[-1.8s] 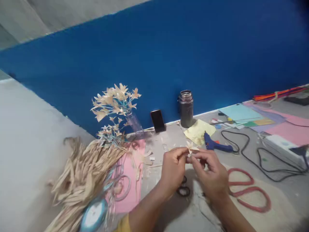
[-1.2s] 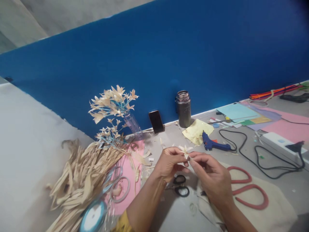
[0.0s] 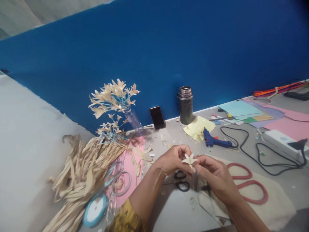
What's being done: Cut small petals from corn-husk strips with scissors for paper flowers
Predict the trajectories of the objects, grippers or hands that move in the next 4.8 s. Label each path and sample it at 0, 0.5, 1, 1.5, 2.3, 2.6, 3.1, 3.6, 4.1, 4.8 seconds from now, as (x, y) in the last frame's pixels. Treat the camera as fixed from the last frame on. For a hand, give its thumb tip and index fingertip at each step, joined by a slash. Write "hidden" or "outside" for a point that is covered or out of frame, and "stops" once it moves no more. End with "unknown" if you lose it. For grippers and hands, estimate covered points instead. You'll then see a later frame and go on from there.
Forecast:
small corn-husk flower: (190, 160) (198, 151) (199, 148) (195, 147) (189, 149) (189, 152) (185, 158) (173, 144) (173, 153) (173, 154)
left hand: (198, 175)/(189, 159) (200, 164)/(195, 152) (197, 150)/(200, 148) (196, 149)/(197, 156) (198, 156)/(188, 151) (200, 161)/(192, 152) (200, 176)/(204, 159) (177, 153)/(180, 147) (172, 152)/(171, 154) (176, 153)/(179, 150)
right hand: (195, 165)/(193, 168) (203, 154)/(202, 157) (199, 153)/(198, 156) (197, 153)/(195, 155) (195, 159)/(191, 154) (190, 164)/(186, 155) (189, 167)/(184, 171) (176, 146)/(173, 151) (170, 155)/(170, 156) (172, 153)/(171, 157)

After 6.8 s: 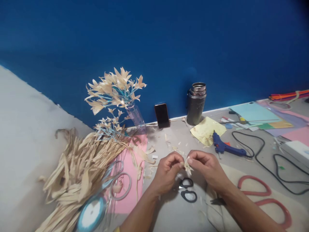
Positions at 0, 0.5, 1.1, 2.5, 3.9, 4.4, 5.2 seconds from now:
small corn-husk flower: (187, 167) (187, 161) (183, 161) (188, 161) (182, 162) (179, 160) (177, 158)
left hand: (183, 163)/(183, 167) (185, 162)/(185, 157) (183, 163)/(181, 169) (178, 157)/(181, 164) (184, 164)/(188, 166) (186, 164)/(184, 160) (183, 160)/(184, 161)
right hand: (187, 159)/(191, 166) (189, 155)/(191, 164) (187, 159)/(190, 167) (188, 155)/(193, 164) (184, 163)/(185, 168) (183, 162)/(183, 166) (183, 164)/(182, 166)

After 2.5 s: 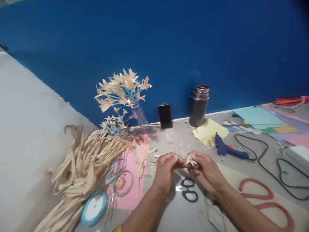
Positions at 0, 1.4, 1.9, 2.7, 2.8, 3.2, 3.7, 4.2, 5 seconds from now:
small corn-husk flower: (190, 160) (185, 160) (181, 159) (179, 157) (180, 156) (181, 157) (179, 159) (179, 159) (181, 156)
left hand: (180, 156)/(183, 163) (186, 163)/(190, 164) (188, 163)/(186, 159) (185, 159)/(186, 160) (185, 159)/(187, 159) (183, 160)/(186, 161) (187, 163)/(182, 160) (186, 164)/(183, 163) (187, 164)/(177, 143)
right hand: (190, 154)/(195, 163) (186, 161)/(187, 167) (185, 161)/(185, 165) (185, 163)/(184, 165) (186, 162)/(183, 163) (184, 163)/(184, 166) (184, 165)/(184, 168) (186, 162)/(184, 163) (186, 159)/(185, 159)

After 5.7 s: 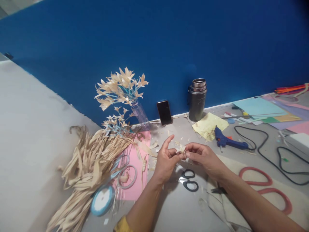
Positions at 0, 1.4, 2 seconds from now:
small corn-husk flower: (182, 150) (191, 151) (185, 155)
left hand: (187, 155)/(173, 136) (179, 150)/(182, 152) (190, 159)/(190, 159)
right hand: (185, 152)/(185, 153) (189, 155)/(189, 155) (189, 157)/(193, 155)

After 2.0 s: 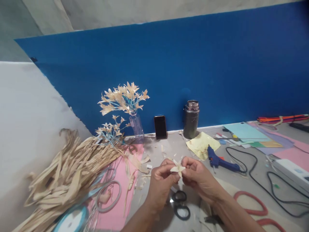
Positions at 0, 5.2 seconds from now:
small corn-husk flower: (178, 168) (174, 146)

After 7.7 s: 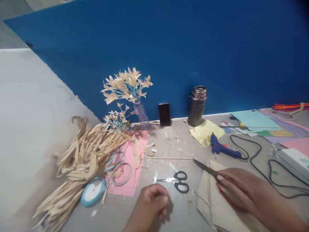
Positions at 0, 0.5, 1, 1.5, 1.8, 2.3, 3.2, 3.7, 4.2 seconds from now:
small corn-husk flower: (178, 137) (178, 137) (180, 136) (184, 141) (186, 139) (178, 134) (177, 135) stops
large red-handled scissors: (197, 178) (221, 175) stops
thin wire stem: (188, 182) (209, 179) (200, 147) (190, 146) (189, 147) (172, 165) (170, 163) stops
left hand: (171, 198)/(167, 201) (182, 163)/(183, 166) (179, 135)/(178, 135) (181, 144)/(180, 143) (188, 144)/(186, 139) (180, 135)/(180, 137) (179, 136)/(179, 138) (179, 137)/(178, 138) (180, 139)/(179, 139)

